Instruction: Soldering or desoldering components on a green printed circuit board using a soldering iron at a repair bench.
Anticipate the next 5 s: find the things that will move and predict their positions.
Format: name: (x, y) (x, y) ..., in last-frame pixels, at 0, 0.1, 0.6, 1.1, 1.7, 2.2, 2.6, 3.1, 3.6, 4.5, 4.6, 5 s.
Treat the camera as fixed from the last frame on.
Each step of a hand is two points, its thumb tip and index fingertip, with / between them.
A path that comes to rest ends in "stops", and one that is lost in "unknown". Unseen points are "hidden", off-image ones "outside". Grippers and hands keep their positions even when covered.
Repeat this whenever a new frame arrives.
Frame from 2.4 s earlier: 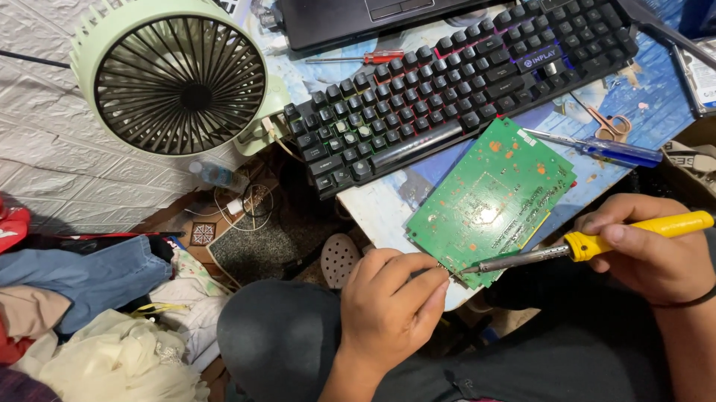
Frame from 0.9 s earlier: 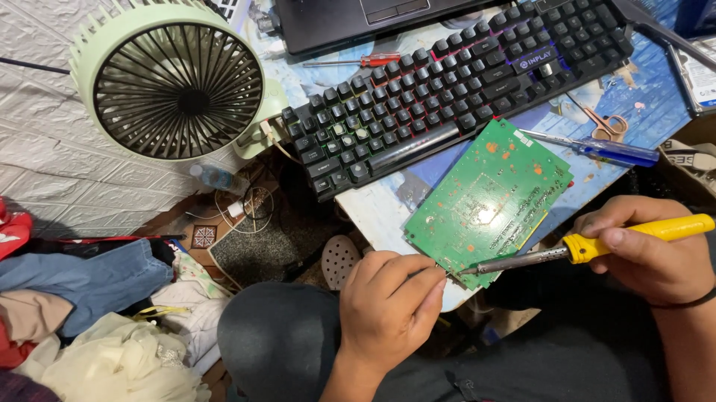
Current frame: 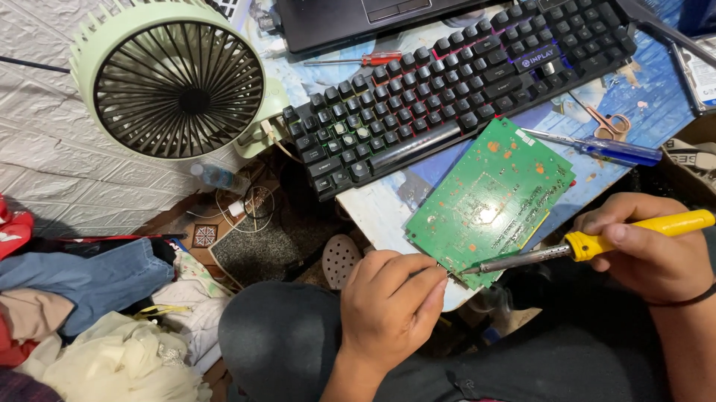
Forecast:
yellow-handled soldering iron: (584, 246) (584, 245) (585, 245) (585, 244) (585, 244) (582, 238) (580, 238) (579, 238) (577, 234) (561, 206) (564, 208) (577, 209)
right hand: (612, 233)/(593, 232) (610, 233)/(592, 230) (610, 231)/(592, 230) (608, 232)/(590, 230) (607, 232)/(589, 230) (610, 225)/(592, 221) (604, 227)/(586, 224) (601, 225)/(582, 224) (600, 226)/(582, 222) (573, 203)/(556, 198) (578, 206)/(563, 202) (601, 204)/(581, 200)

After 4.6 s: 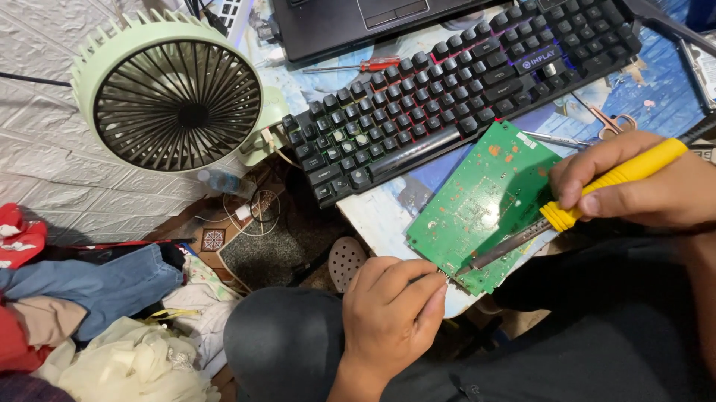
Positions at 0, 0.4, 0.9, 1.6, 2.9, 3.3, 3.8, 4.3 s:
yellow-handled soldering iron: (567, 212) (580, 215) (578, 224) stops
right hand: (581, 211)/(566, 206) (605, 209)/(584, 205) (598, 224)/(582, 219) (594, 218)/(578, 214) (594, 209)/(577, 203) stops

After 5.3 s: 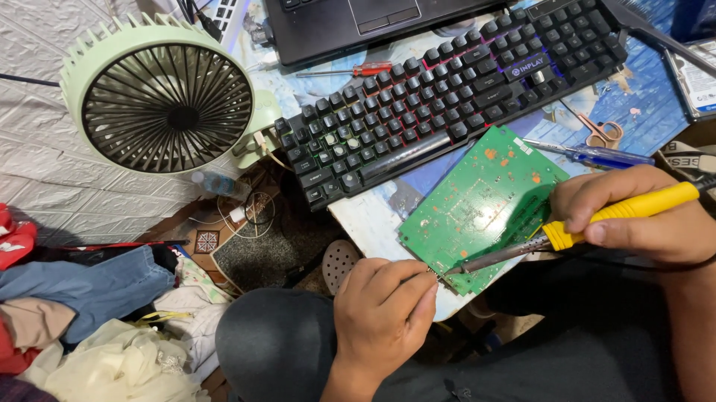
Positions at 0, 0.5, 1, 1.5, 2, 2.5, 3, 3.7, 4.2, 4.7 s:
thin silver solder wire: hidden hidden hidden hidden (431, 276) (406, 285) (408, 292) (411, 299) hidden hidden
left hand: (434, 284)/(435, 276) (433, 283)/(435, 276) (432, 282)/(435, 276) (434, 282)/(435, 277) (421, 278)/(427, 273) (408, 280)/(414, 277) (415, 281)/(420, 280) (421, 281)/(428, 278) stops
right hand: (587, 236)/(572, 233) (588, 237)/(572, 235) (589, 237)/(573, 236) (589, 239)/(574, 236) (590, 238)/(574, 236) (588, 239)/(573, 236) (603, 232)/(583, 228) (588, 234)/(573, 229) stops

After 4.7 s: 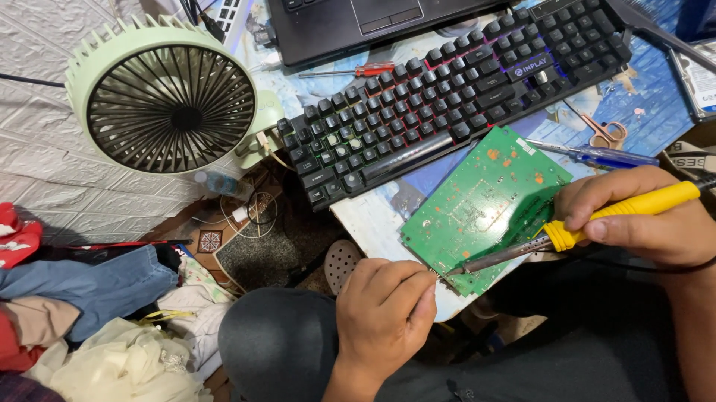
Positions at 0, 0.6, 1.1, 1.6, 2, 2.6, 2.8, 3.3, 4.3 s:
yellow-handled soldering iron: (568, 232) (571, 231) (571, 231) (568, 232) (568, 233) (569, 232) (569, 232) (620, 227) (578, 250)
right hand: (588, 233)/(571, 227) (596, 229)/(576, 224) (592, 231)/(573, 224) (589, 232)/(571, 225) (590, 234)/(571, 226) (589, 233)/(570, 225) (589, 233)/(570, 225) (667, 218)/(632, 211) (598, 250)/(577, 241)

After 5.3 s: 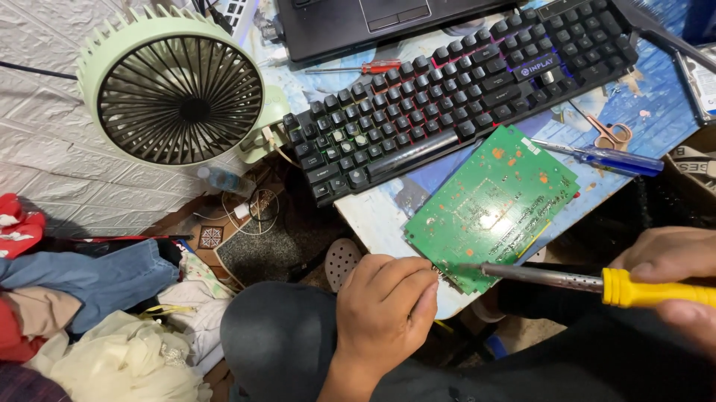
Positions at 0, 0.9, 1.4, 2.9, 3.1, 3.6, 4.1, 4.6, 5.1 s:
yellow-handled soldering iron: (621, 288) (590, 320) (586, 312) (586, 301) (586, 301) (587, 303) (586, 302) (609, 293) (592, 300)
right hand: (670, 307)/(639, 271) (622, 350)/(598, 324) (616, 341)/(591, 314) (622, 321)/(596, 289) (623, 321)/(596, 290) (623, 324)/(596, 290) (621, 324)/(595, 290) (658, 310)/(627, 280) (631, 315)/(602, 289)

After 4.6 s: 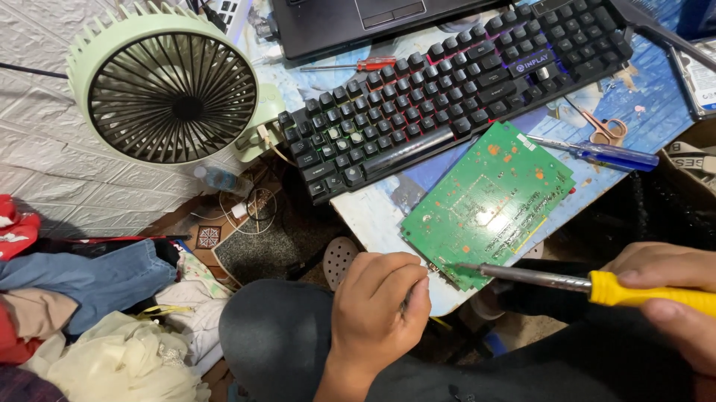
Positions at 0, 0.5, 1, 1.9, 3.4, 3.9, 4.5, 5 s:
yellow-handled soldering iron: (605, 288) (588, 295) stops
thin silver solder wire: (409, 293) (418, 298) hidden hidden (432, 273) stops
left hand: (419, 276)/(422, 275) (429, 279)/(433, 279) (432, 280)/(435, 278) (433, 279)/(435, 276) (431, 282)/(432, 283) (430, 282)/(433, 282) (435, 284)/(436, 283) (438, 284)/(440, 281)
right hand: (653, 305)/(623, 274) (627, 310)/(598, 284) stops

